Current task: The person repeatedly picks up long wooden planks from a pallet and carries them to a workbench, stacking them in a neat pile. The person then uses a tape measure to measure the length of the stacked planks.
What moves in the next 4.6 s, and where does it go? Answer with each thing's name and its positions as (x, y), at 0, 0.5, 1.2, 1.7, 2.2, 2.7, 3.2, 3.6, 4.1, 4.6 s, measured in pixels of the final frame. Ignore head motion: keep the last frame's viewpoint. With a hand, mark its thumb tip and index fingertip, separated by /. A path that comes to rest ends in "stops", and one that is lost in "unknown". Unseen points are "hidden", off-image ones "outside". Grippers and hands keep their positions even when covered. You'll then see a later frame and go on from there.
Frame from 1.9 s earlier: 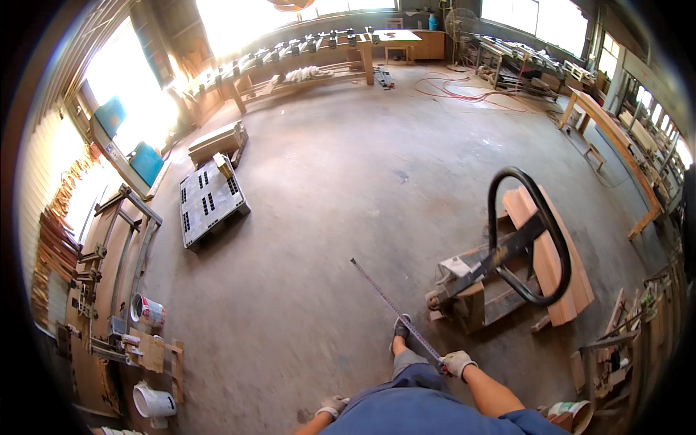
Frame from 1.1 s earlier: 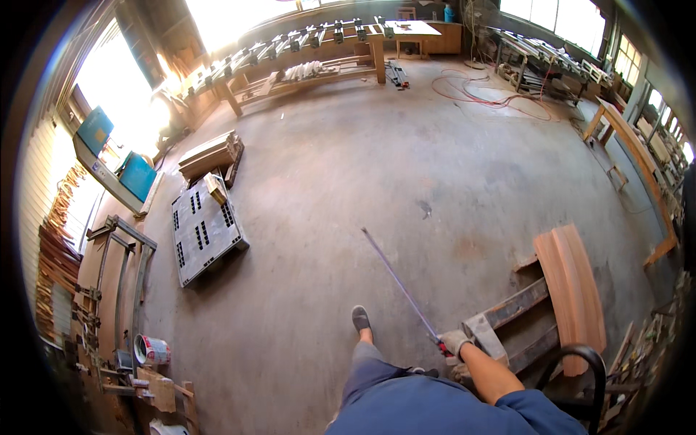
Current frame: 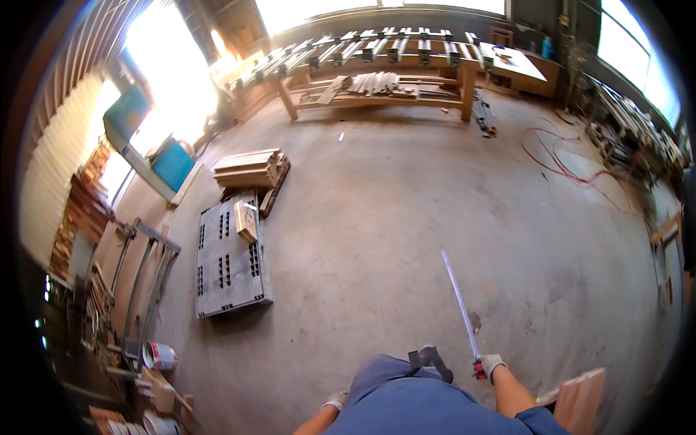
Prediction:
red and black tape measure: (480, 370) (481, 312) (478, 255) (489, 175) (483, 186) (491, 187) (524, 173) (511, 177) (509, 170) (509, 169)
left hand: (350, 395)/(348, 395) (362, 330)/(360, 331) (380, 203)/(378, 206) (395, 196)/(391, 197) (410, 145)/(409, 145) (435, 142)/(432, 145) (457, 136)/(452, 138) (461, 128)/(456, 131) (454, 129)/(450, 133) (452, 133)/(448, 139)
right hand: (477, 356)/(475, 362) (478, 301)/(476, 308) (476, 247)/(472, 250) (487, 169)/(484, 174) (483, 182)/(479, 183) (490, 181)/(489, 187) (524, 168)/(520, 171) (510, 171)/(507, 176) stops

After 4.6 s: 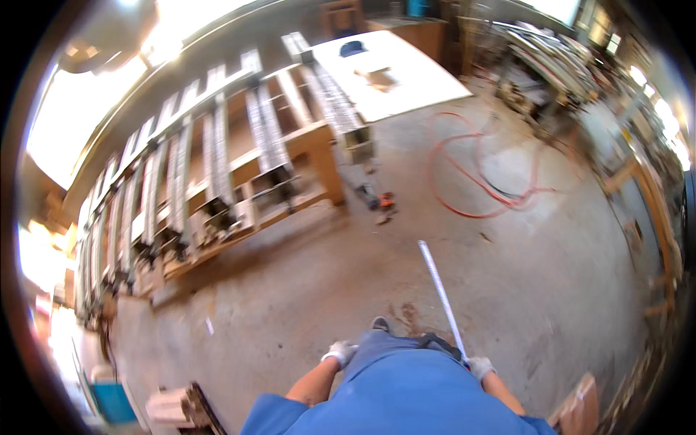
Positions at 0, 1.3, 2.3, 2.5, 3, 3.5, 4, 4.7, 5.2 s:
red and black tape measure: (468, 366) (480, 320) (522, 297) (524, 295) (523, 293) (526, 324) (569, 280) (590, 231) (592, 231)
left hand: (359, 349)/(355, 349) (358, 339)/(353, 341) (431, 299)/(422, 300) (422, 293)/(415, 293) (416, 277)/(408, 278) (453, 228)/(446, 232) (510, 216)/(500, 219) (528, 200)/(520, 201) (545, 165)/(543, 167)
right hand: (464, 367)/(465, 368) (476, 313)/(476, 317) (521, 292)/(518, 296) (522, 290)/(519, 295) (524, 282)/(519, 289) (527, 310)/(524, 314) (567, 273)/(566, 275) (589, 224)/(586, 226) (591, 223)/(589, 225)

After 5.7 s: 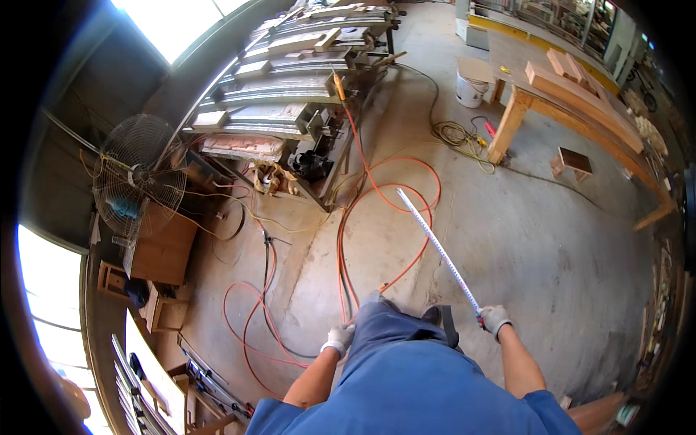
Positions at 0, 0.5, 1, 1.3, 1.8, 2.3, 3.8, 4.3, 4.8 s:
red and black tape measure: (483, 321) (467, 258) (427, 197) (423, 184) (467, 180) (458, 183) (432, 304) (382, 395) (305, 434)
left hand: (356, 325)/(354, 325) (366, 267)/(365, 271) (379, 174)/(383, 175) (377, 173)/(381, 176) (357, 155)/(362, 160) (381, 154)/(386, 160) (421, 340)/(422, 339) (400, 430)/(400, 425) outside/(428, 434)
right hand: (479, 310)/(477, 317) (463, 251)/(462, 257) (424, 197)/(427, 204) (416, 184)/(420, 189) (461, 184)/(465, 192) (457, 186)/(459, 190) (429, 313)/(433, 309) (368, 402)/(375, 402) outside

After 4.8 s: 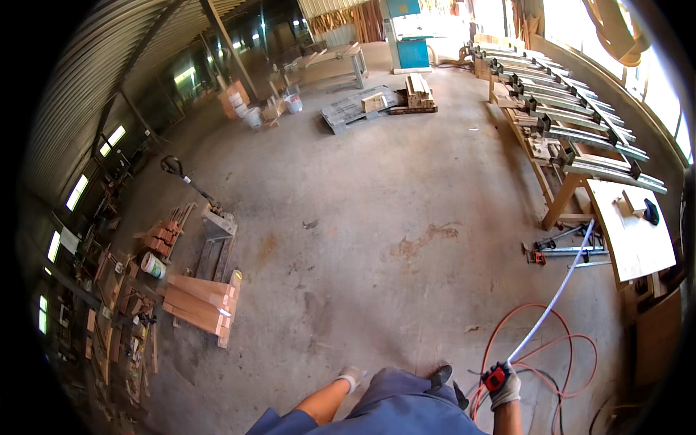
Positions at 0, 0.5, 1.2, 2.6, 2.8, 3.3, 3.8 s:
red and black tape measure: (496, 378) (501, 284) (500, 197) (534, 150) (535, 147) (540, 140) (524, 134)
left hand: (362, 375)/(359, 375) (390, 308)/(387, 314) (419, 211)/(419, 216) (506, 122)/(505, 124) (534, 115)/(536, 116) (556, 137)/(553, 140) (568, 146)/(566, 146)
right hand: (507, 361)/(500, 365) (510, 271)/(504, 273) (508, 189)/(502, 188) (542, 150)/(539, 148) (543, 147)/(539, 146) (547, 142)/(543, 141) (528, 138)/(524, 139)

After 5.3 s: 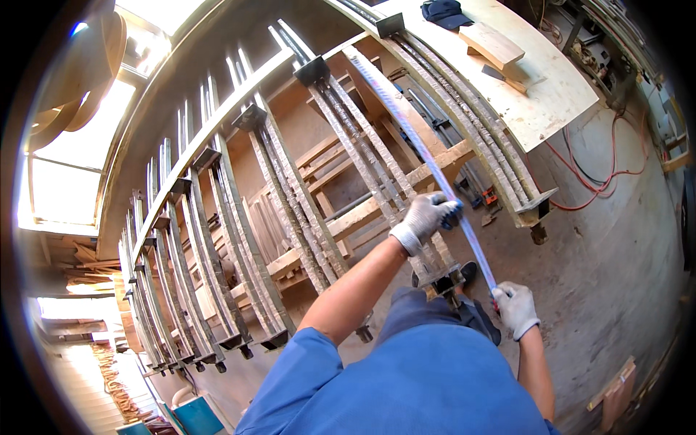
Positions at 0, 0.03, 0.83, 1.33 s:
red and black tape measure: (498, 302) (497, 298) (408, 267) (416, 272)
left hand: (456, 204)/(459, 207) (463, 209)/(465, 212) (405, 240)/(415, 244) (410, 245)/(422, 250)
right hand: (496, 292)/(495, 299) (495, 285)/(494, 293) (453, 292)/(443, 301) (462, 286)/(449, 294)

